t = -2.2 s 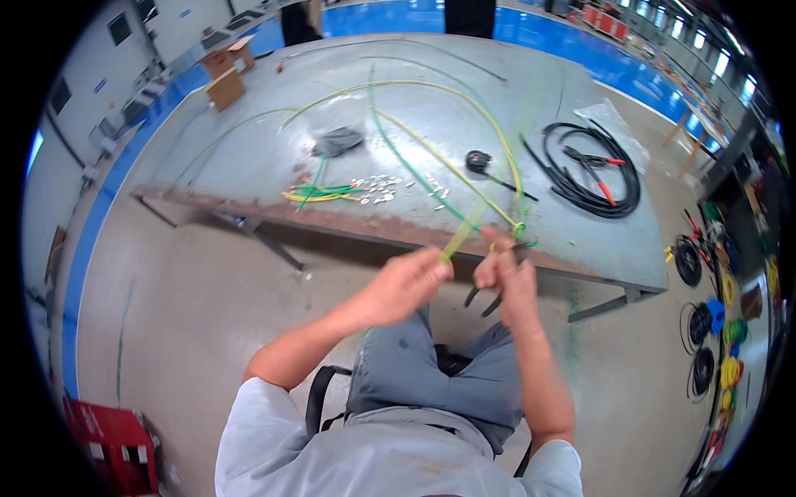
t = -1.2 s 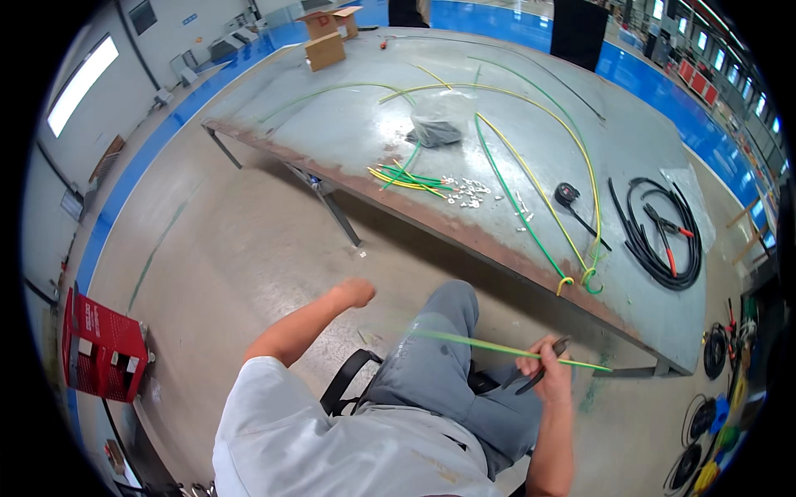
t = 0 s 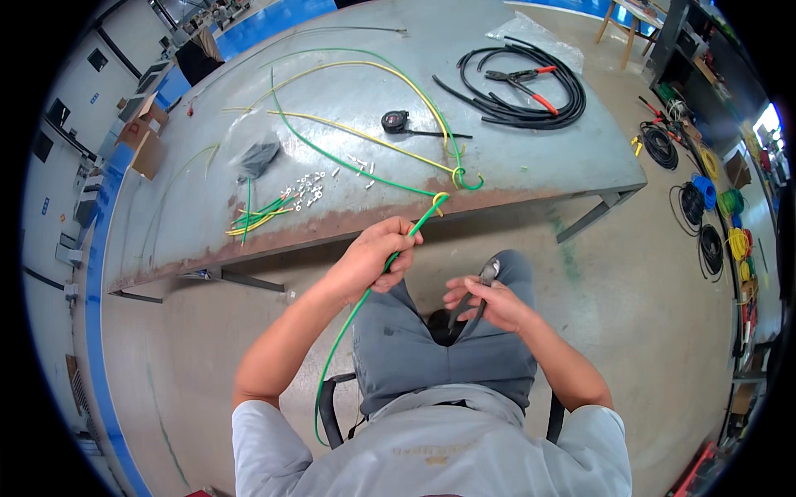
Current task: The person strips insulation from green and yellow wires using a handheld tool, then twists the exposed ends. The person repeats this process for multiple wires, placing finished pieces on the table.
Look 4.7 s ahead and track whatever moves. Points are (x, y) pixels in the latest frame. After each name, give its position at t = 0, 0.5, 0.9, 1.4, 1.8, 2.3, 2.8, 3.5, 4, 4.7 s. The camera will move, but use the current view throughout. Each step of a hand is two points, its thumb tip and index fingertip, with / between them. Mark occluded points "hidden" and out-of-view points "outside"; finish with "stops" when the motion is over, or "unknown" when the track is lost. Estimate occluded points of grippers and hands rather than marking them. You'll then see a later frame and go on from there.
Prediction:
dark metal cable cutters: (480, 288) (462, 290) (455, 300) (452, 309) (452, 311) (453, 311) (453, 314) (453, 278) (463, 270) (474, 265)
green and yellow wire: (348, 321) (382, 387) (386, 397) (377, 398) (376, 398) (377, 394) (376, 394) (322, 425) (310, 401) (314, 390)
left hand: (410, 225)/(424, 234) (443, 295)/(457, 296) (451, 311)/(463, 308) (448, 321)/(457, 321) (447, 328)/(455, 323) (446, 334)/(456, 331) (445, 336)/(455, 331) (428, 296)/(433, 278) (449, 306)/(461, 315) (453, 281)/(460, 303)
right hand: (466, 281)/(453, 292) (463, 292)/(449, 265) (458, 309)/(444, 263) (449, 322)/(434, 274) (445, 321)/(433, 277) (445, 319)/(436, 275) (442, 321)/(434, 296) (431, 268)/(447, 271) (408, 262)/(456, 251) (439, 278)/(460, 261)

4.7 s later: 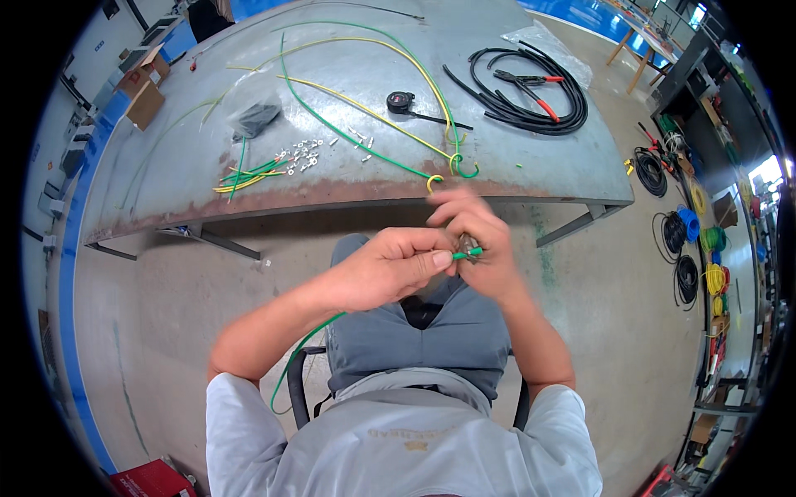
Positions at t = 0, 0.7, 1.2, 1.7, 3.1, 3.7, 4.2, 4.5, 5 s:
dark metal cable cutters: (468, 246) (479, 240) (553, 186) (513, 224) (493, 227) (484, 265) (460, 250) (441, 267) (420, 251)
green and yellow wire: (296, 352) (334, 362) (390, 304) (239, 228) (195, 129) stops
green and yellow wire with hooked end: (330, 128) (330, 128) (330, 128) (330, 128) (330, 128) (312, 111) (335, 109) (348, 122) (350, 134)
left hand: (450, 255)/(452, 279) (435, 232)/(442, 241) (376, 342)/(378, 349) (145, 281)/(139, 272) (308, 170)/(306, 157) (412, 174)/(409, 165) (395, 211)/(392, 201) (400, 234)/(405, 221) (405, 259)/(407, 243)
right hand: (432, 254)/(455, 240) (451, 223)/(445, 227) (566, 145)/(561, 159) (512, 194)/(510, 206) (468, 216)/(470, 219) (467, 257)/(464, 249) (442, 247)/(431, 253) (426, 270)/(425, 268) (418, 257)/(407, 221)

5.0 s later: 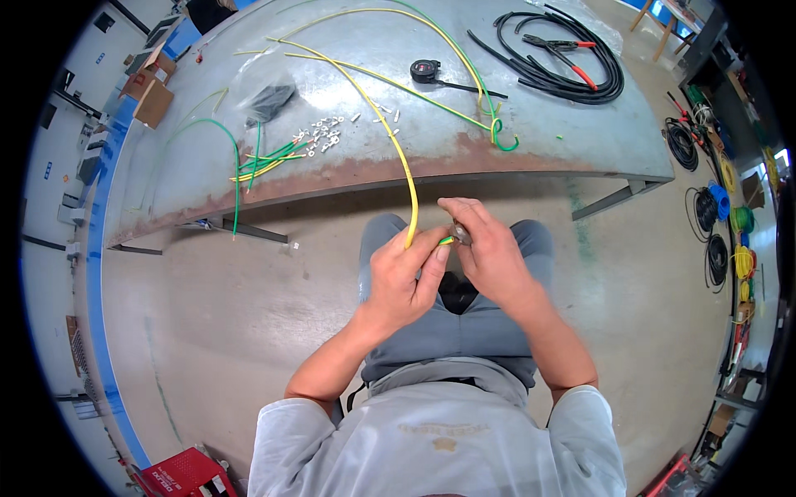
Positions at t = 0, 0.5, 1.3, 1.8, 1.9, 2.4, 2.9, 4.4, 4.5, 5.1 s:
dark metal cable cutters: (460, 235) (467, 232) (482, 250) (485, 258) (475, 288) (461, 278) (434, 239) (469, 244) (475, 240) (479, 292)
green and yellow wire with hooked end: (373, 107) (366, 117) (374, 128) (380, 115) (380, 111) (384, 101) (384, 100) (388, 118) (389, 119) (397, 111)
left hand: (446, 247)/(447, 229) (453, 252)/(452, 238) (470, 274)/(468, 258) (450, 260)/(452, 249) (441, 260)/(446, 249) (421, 264)/(429, 251) (414, 269)/(423, 255) (440, 266)/(443, 261) (438, 262)/(442, 258) (443, 257)/(452, 237)
right hand: (458, 240)/(445, 201) (467, 235)/(462, 177) (457, 241)/(475, 237) (476, 237)/(463, 259) (464, 270)/(453, 288) (465, 285)/(455, 260) (453, 240)/(428, 182) (442, 241)/(463, 247) (445, 238)/(464, 249) (468, 303)/(461, 292)

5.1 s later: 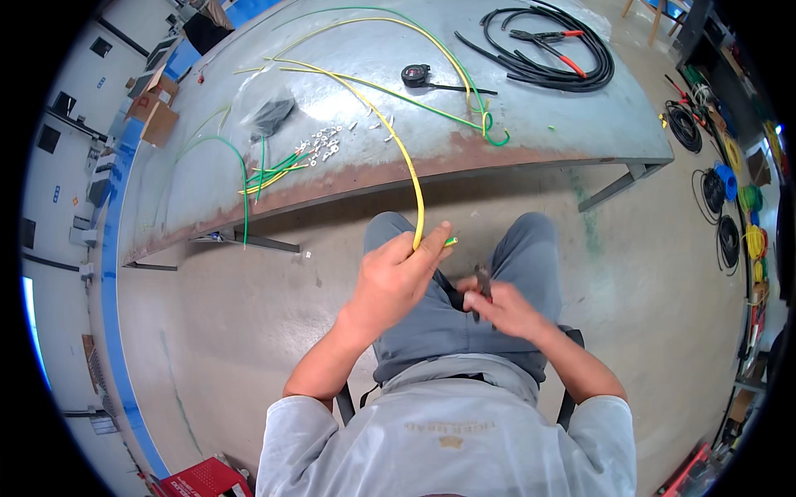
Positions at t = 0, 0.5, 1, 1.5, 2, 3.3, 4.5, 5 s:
dark metal cable cutters: (481, 286) (466, 227) (465, 234) (473, 228) (478, 231) (495, 250) (549, 239) (486, 223)
green and yellow wire with hooked end: (379, 116) (376, 118) (361, 126) (362, 128) (369, 126) (389, 140) (336, 104) (383, 120)
left hand: (437, 251)/(443, 230) (449, 255)/(450, 241) (447, 265)/(440, 255) (450, 258)/(453, 237) (462, 253)/(459, 243) (471, 249)/(467, 249) (390, 229)/(405, 229) (504, 314)/(516, 314)
right hand: (470, 298)/(464, 287) (476, 233)/(452, 173) (466, 226)/(437, 180) (462, 213)/(456, 194) (452, 222)/(466, 211) (494, 257)/(494, 240) (540, 237)/(533, 217) (464, 220)/(456, 219)

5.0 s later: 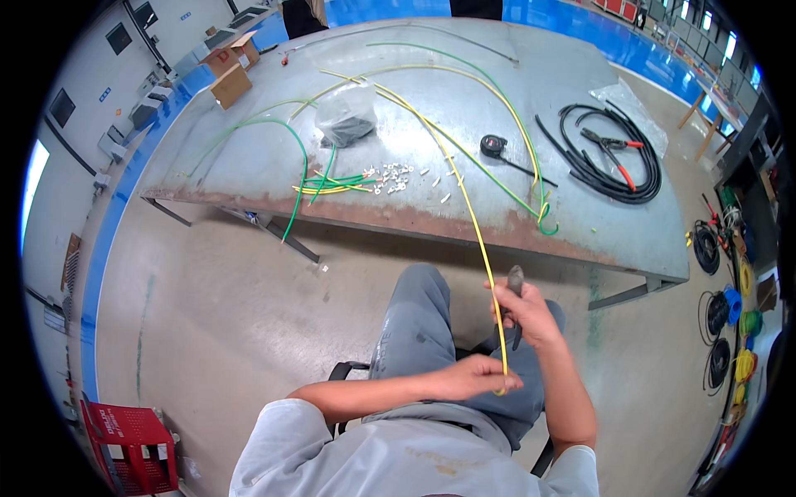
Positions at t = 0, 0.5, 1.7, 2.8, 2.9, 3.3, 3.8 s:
dark metal cable cutters: (516, 298) (520, 340) (534, 342) (586, 300) (593, 297) (595, 282) (578, 296)
green and yellow wire with hooked end: (459, 180) (482, 218) (506, 225) (502, 309) (508, 311) (510, 321) (496, 324)
left hand: (509, 380)/(517, 384) (461, 150)/(487, 163) (498, 233)/(507, 225) (567, 292)/(573, 291) (565, 297)/(575, 291) (559, 313)/(585, 288) (551, 319)/(573, 300)
right hand: (500, 291)/(491, 287) (499, 324)/(506, 306) (530, 329)/(521, 327) (578, 310)/(592, 271) (585, 306)/(602, 258) (588, 304)/(611, 242) (574, 302)/(588, 248)

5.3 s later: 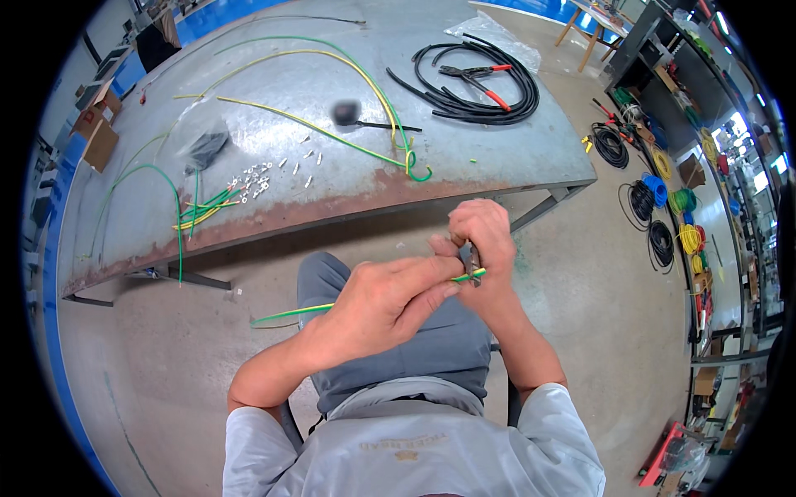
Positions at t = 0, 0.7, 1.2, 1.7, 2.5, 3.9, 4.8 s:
dark metal cable cutters: (471, 258) (489, 247) (484, 248) (602, 201) (536, 218) (277, 272) (446, 280)
green and yellow wire with hooked end: (331, 307) (264, 410) (222, 401) (262, 295) (272, 300) (169, 215) (134, 191)
left hand: (448, 290)/(459, 268) (460, 282)/(474, 277) (457, 272)/(472, 278) (422, 242)/(422, 232) (270, 299)/(267, 301) (216, 196)/(220, 195) (363, 175)/(361, 158)
right hand: (434, 237)/(460, 238) (433, 209)/(478, 208) (459, 261)/(447, 237) (589, 184)/(587, 154) (557, 176)/(549, 183) (250, 263)/(252, 269) (431, 268)/(425, 264)

